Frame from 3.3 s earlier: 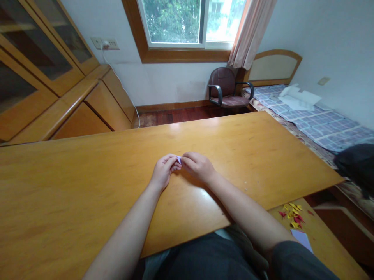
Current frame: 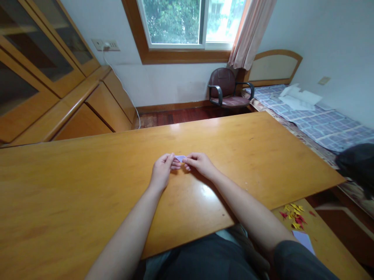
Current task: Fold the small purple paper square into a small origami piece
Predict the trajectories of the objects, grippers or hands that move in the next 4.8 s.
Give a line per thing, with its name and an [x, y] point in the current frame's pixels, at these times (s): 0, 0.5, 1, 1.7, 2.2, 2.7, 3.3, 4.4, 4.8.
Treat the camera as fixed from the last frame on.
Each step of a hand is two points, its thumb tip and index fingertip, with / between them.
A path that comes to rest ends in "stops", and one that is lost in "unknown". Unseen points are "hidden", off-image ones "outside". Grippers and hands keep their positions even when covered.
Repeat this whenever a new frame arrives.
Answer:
small purple folded paper: [180, 159] [181, 160] [179, 157] [180, 160] [180, 157] [181, 164] [183, 160] [182, 168] [182, 168]
left hand: [175, 154]/[177, 159] [180, 159]/[179, 163] [174, 156]/[175, 159] [177, 156]/[179, 163] [178, 158]/[178, 157] [179, 159]/[180, 162] stops

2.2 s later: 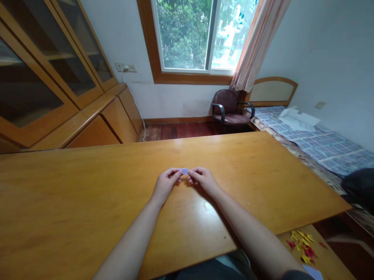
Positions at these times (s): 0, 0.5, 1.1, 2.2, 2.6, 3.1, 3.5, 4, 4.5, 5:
small purple folded paper: [184, 171] [185, 178] [187, 175] [186, 183] [186, 183] [185, 179] [186, 178] stops
left hand: [182, 172]/[183, 172] [183, 173]/[184, 177] [185, 173]/[185, 175] [185, 175]/[185, 177] [185, 174]/[186, 177] [185, 173]/[187, 177] [185, 173]/[187, 177] [186, 174]/[187, 177] [186, 175]/[186, 178] [185, 174]/[185, 179]

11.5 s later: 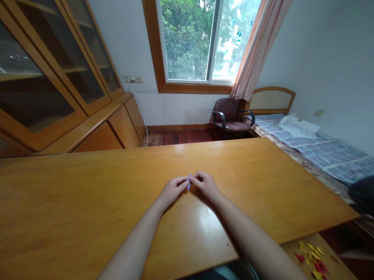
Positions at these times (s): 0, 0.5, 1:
left hand: [189, 182]/[193, 182] [189, 180]/[187, 175] [188, 179]/[189, 184]

